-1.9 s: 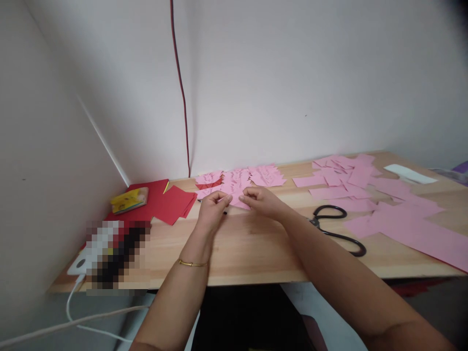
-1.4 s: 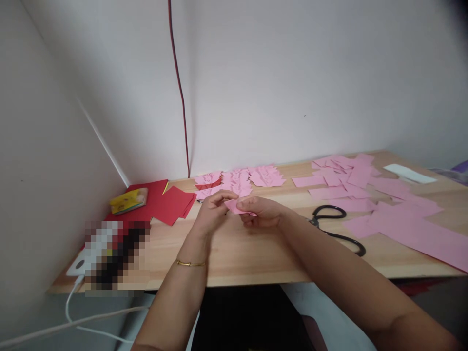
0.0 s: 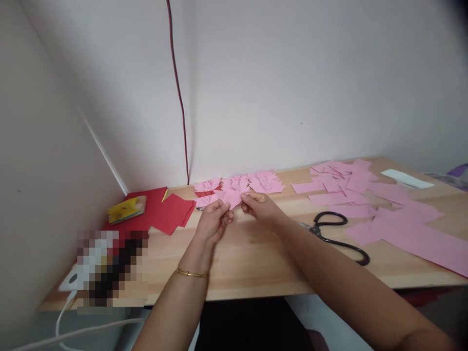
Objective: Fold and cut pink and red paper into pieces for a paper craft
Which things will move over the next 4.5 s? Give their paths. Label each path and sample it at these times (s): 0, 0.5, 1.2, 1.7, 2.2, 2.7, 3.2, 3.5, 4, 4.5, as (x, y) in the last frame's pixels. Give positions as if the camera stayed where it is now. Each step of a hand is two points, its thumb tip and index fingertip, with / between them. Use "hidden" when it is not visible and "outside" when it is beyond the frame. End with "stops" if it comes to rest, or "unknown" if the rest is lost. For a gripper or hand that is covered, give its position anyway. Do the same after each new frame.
red paper square: (170, 214) (170, 214) (170, 214) (170, 214) (172, 210) (172, 210) (156, 201) (207, 184) (222, 195) (212, 194)
left hand: (232, 203)/(226, 210) (231, 203)/(226, 207) (231, 203)/(226, 206) (223, 198)/(223, 201) (185, 210)/(173, 210) (176, 212)/(166, 215) (162, 201)/(161, 202) (220, 194)/(219, 197) (216, 193)/(220, 187) (207, 190)/(213, 186)
right hand: (241, 196)/(245, 207) (242, 195)/(243, 205) (240, 200)/(238, 199) (282, 169)/(278, 173) (254, 184)/(255, 187) (241, 198)/(245, 204) (235, 207)/(237, 209) (234, 210)/(227, 196) (240, 198)/(236, 194) (247, 198)/(238, 183)

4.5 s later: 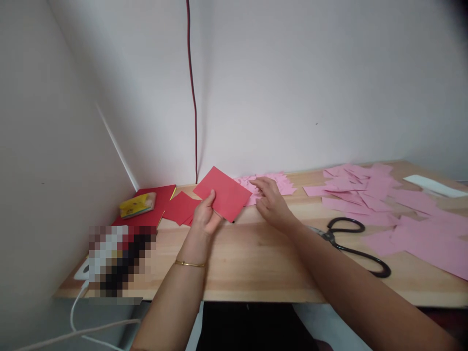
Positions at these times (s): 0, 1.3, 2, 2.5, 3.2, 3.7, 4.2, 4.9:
left hand: (216, 189)/(222, 185) (233, 197)/(228, 190) (235, 198)/(233, 198) (231, 195)/(230, 195) (229, 194)/(228, 194) (230, 195)/(227, 195) (227, 194)/(225, 195) (234, 196)/(230, 193)
right hand: (257, 199)/(249, 183) (251, 196)/(257, 199) (246, 203)/(247, 204) (246, 202)/(246, 203) (247, 201)/(249, 207) (247, 201)/(249, 208) (246, 202)/(246, 209) (249, 199)/(247, 196)

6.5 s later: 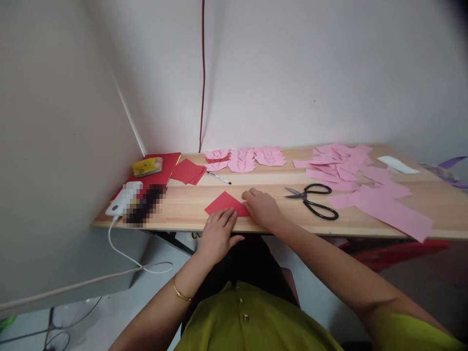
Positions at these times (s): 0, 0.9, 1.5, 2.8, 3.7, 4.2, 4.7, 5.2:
red paper square: (225, 205) (228, 207) (227, 207) (214, 221) (210, 215) (226, 212) (232, 208) (235, 209)
left hand: (244, 238)/(239, 214) (226, 236)/(226, 218) (223, 233)/(226, 218) (216, 227)/(215, 223) (216, 221)/(213, 215) (212, 214)/(210, 205) (235, 215)/(239, 213) (237, 220)/(243, 209)
right hand: (244, 203)/(244, 201) (259, 224)/(255, 217) (234, 237)/(232, 219) (242, 226)/(240, 222) (229, 217)/(229, 222) (241, 203)/(242, 209) (242, 205)/(244, 204) (245, 207)/(241, 207)

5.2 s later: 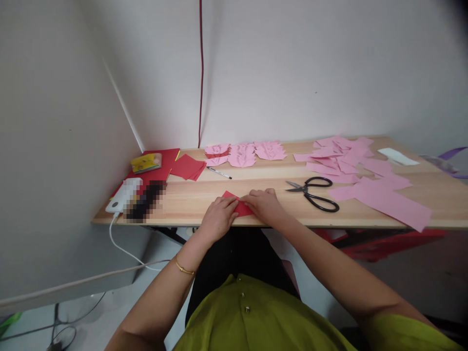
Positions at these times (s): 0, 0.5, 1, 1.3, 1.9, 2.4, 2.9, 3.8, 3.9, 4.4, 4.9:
red paper square: (235, 204) (238, 204) (238, 204) (236, 205) (232, 207) (232, 206) (233, 208) (229, 211) (228, 209) (244, 196) (226, 200)
left hand: (238, 214)/(243, 203) (238, 214)/(243, 205) (239, 214)/(243, 205) (232, 216)/(242, 210) (206, 227)/(223, 220) (235, 240)/(239, 215) (230, 239)/(238, 219) (225, 225)/(233, 222) (227, 224)/(235, 221) (208, 212)/(211, 212) (224, 206)/(220, 202)
right hand: (246, 201)/(242, 201) (251, 222)/(244, 217) (254, 220)/(250, 210) (247, 229)/(242, 215) (248, 228)/(243, 217) (244, 234)/(241, 220) (260, 229)/(254, 222) (251, 228)/(249, 218) (245, 227)/(241, 216) (256, 202)/(256, 205) (246, 212)/(249, 194)

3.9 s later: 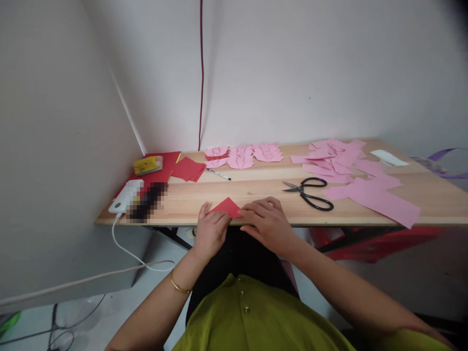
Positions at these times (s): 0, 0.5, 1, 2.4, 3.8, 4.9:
red paper square: (228, 209) (243, 195) (226, 199) (237, 206) stops
left hand: (227, 223)/(234, 220) (209, 211)/(211, 211) (224, 205)/(220, 201) (225, 214)/(220, 221) (224, 215)/(220, 220) (226, 221)/(240, 218)
right hand: (244, 225)/(240, 215) (254, 201)/(254, 204) (245, 210)/(248, 193) (246, 209)/(251, 213) (244, 211)/(250, 210) (247, 220)/(241, 218)

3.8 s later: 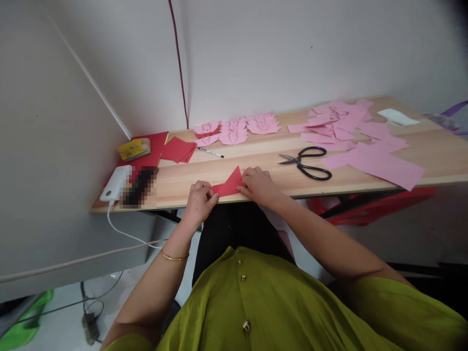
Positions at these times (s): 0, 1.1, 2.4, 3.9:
left hand: (217, 194)/(213, 199) (219, 200)/(233, 196) (229, 211)/(229, 193) (221, 193)/(222, 182)
right hand: (237, 188)/(244, 187) (240, 197)/(234, 195) (228, 220)/(229, 190) (293, 165)/(301, 157)

